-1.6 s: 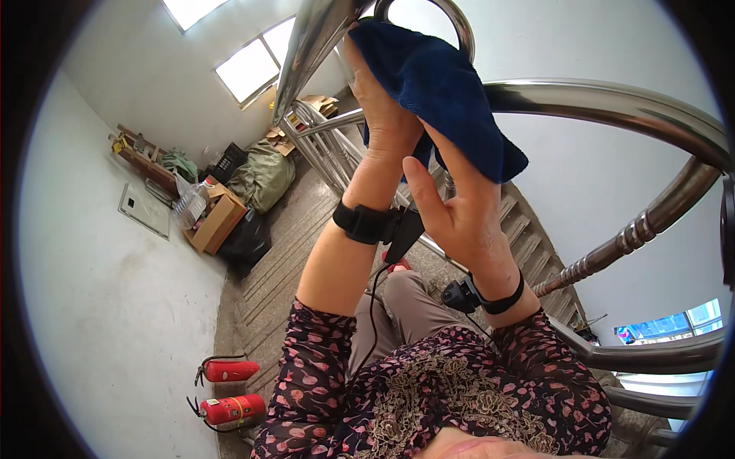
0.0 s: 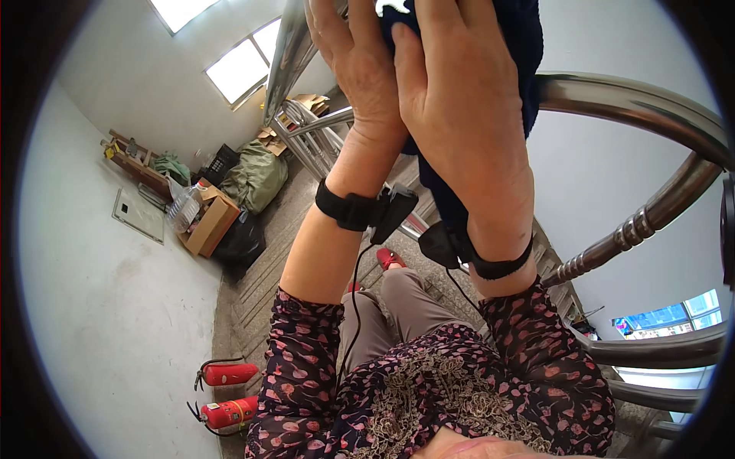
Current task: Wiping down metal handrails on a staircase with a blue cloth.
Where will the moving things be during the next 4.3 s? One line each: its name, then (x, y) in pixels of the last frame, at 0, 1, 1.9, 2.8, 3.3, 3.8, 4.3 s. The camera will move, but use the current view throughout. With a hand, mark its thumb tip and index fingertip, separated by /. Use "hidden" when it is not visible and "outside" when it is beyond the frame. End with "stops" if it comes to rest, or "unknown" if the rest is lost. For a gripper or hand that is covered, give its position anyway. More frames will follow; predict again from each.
blue cloth: (519, 52) (389, 94) (358, 142) (340, 147) (340, 131) (341, 150) (345, 143)
left hand: (407, 15)/outside (367, 112)/(362, 100) (367, 159)/(375, 162) (390, 195)/(395, 190) (336, 137)/(343, 136) (340, 145)/(340, 143) (348, 163)/(353, 160)
right hand: (415, 52)/(428, 2) (354, 131)/(344, 109) (343, 111)/(350, 106) (380, 196)/(383, 205) (332, 116)/(337, 113) (322, 124)/(327, 122) (325, 152)/(322, 146)

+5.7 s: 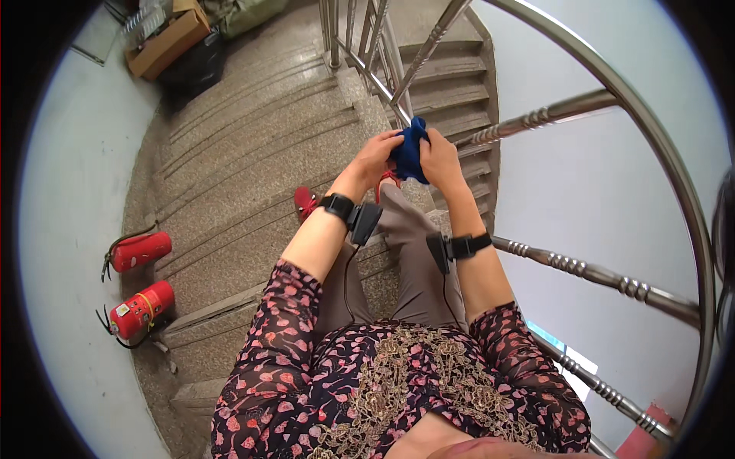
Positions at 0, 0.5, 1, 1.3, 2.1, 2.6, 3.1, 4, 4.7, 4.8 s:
blue cloth: (411, 151) (460, 251) (589, 310) (657, 280) (564, 237) (545, 229) (540, 233) (514, 229) (499, 223) (498, 223)
left hand: (401, 140)/(409, 134) (458, 225)/(457, 210) (549, 290)/(582, 270) (633, 300)/(671, 248) (571, 253)/(579, 219) (555, 256)/(561, 213) (554, 252)/(576, 217) (540, 232)/(537, 219) (515, 228)/(512, 215) (513, 228)/(511, 215)
right hand: (422, 139)/(425, 143) (494, 250)/(495, 235) (604, 333)/(616, 313) (629, 290)/(665, 289) (551, 240)/(588, 229) (529, 233)/(557, 215) (513, 225)/(535, 201) (490, 223)/(510, 201) (468, 221)/(488, 203) (467, 221)/(487, 201)

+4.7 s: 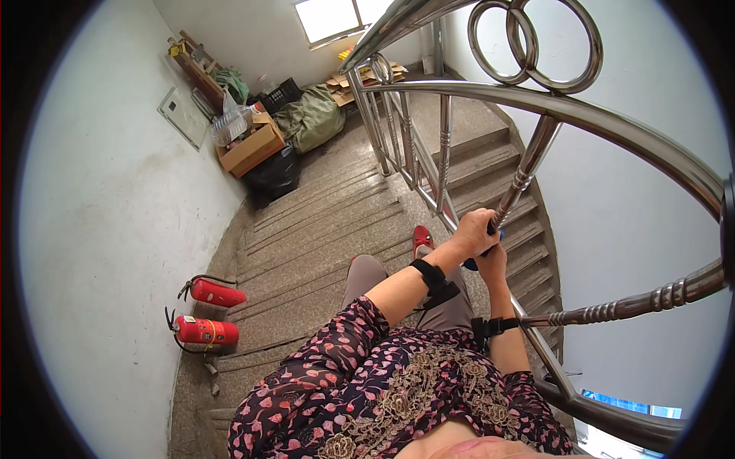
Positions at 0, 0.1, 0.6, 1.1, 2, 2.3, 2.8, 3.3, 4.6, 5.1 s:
blue cloth: (490, 240) (491, 241) (490, 241) (492, 245) (529, 199) (525, 207) (522, 215) (541, 196) (535, 176) (539, 180)
left hand: (497, 235)/(491, 224) (497, 236)/(491, 225) (498, 239)/(488, 232) (504, 229)/(496, 217) (545, 176)/(526, 173) (545, 175)/(524, 174) (544, 175)/(524, 175) (528, 215)/(525, 148) (516, 170)/(524, 133) (542, 167)/(534, 125)
right hand: (469, 248)/(485, 232) (469, 249)/(485, 232) (473, 245)/(479, 240) (479, 252)/(490, 247) (503, 204)/(514, 192) (501, 209)/(516, 197) (508, 224)/(520, 211) (547, 208)/(559, 188) (525, 195)/(539, 173) (508, 210)/(522, 198)

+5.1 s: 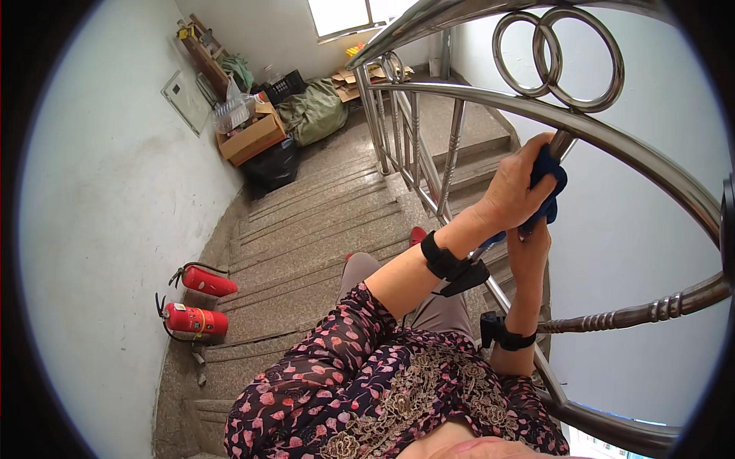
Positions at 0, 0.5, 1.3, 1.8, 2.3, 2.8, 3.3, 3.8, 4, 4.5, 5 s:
blue cloth: (544, 189) (538, 191) (526, 202) (517, 215) (508, 222) (503, 229) (493, 239) (518, 222) (526, 221) (626, 229) (632, 199)
left hand: (549, 178)/(545, 136) (542, 186)/(538, 145) (527, 201)/(525, 168) (519, 213)/(518, 181) (512, 223)/(511, 191) (506, 230)/(505, 198) (495, 241)/(494, 214) (518, 210)/(509, 170) (520, 197)/(515, 155) (618, 200)/(643, 136) (634, 173)/(640, 142)
right hand: (511, 217)/(525, 206) (514, 220)/(524, 211) (498, 227)/(507, 221) (493, 235)/(505, 228) (482, 242)/(494, 228) (480, 242)/(493, 233) (475, 250)/(483, 241) (498, 238)/(511, 221) (524, 234)/(534, 217) (610, 240)/(646, 225) (642, 184)/(648, 173)

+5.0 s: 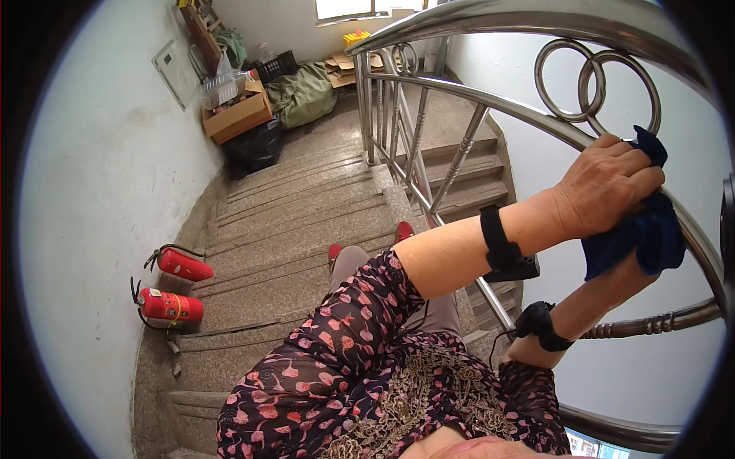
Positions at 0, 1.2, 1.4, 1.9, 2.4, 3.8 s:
blue cloth: (637, 227) (704, 315) (699, 306) (687, 306) (692, 311) (654, 325)
left hand: (643, 206)/(654, 182) (710, 287)/(687, 253) (714, 291)/(692, 250) (693, 281)/(692, 247) (699, 282)/(684, 250) (630, 347)/(688, 296)

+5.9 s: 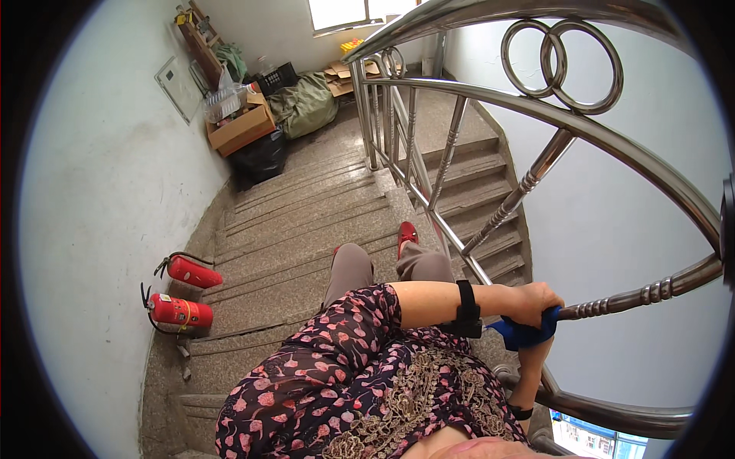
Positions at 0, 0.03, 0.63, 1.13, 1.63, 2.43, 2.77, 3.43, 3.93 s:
blue cloth: (528, 330) (529, 331) (528, 333) (556, 334) (599, 319) (678, 300) (696, 292) (708, 279) (710, 316)
left hand: (538, 324)/(553, 314) (538, 323)/(553, 314) (542, 324)/(553, 313) (563, 322)/(576, 308) (586, 317)/(617, 290) (654, 304)/(690, 213) (673, 290)/(710, 245) (699, 236)/(686, 215) (711, 264)/(703, 244)
right hand: (524, 319)/(537, 308) (525, 319)/(537, 309) (528, 332)/(532, 327) (554, 331)/(560, 318) (591, 314)/(603, 297) (675, 305)/(700, 293) (697, 281)/(715, 270) (688, 237)/(706, 228) (682, 225)/(698, 217)

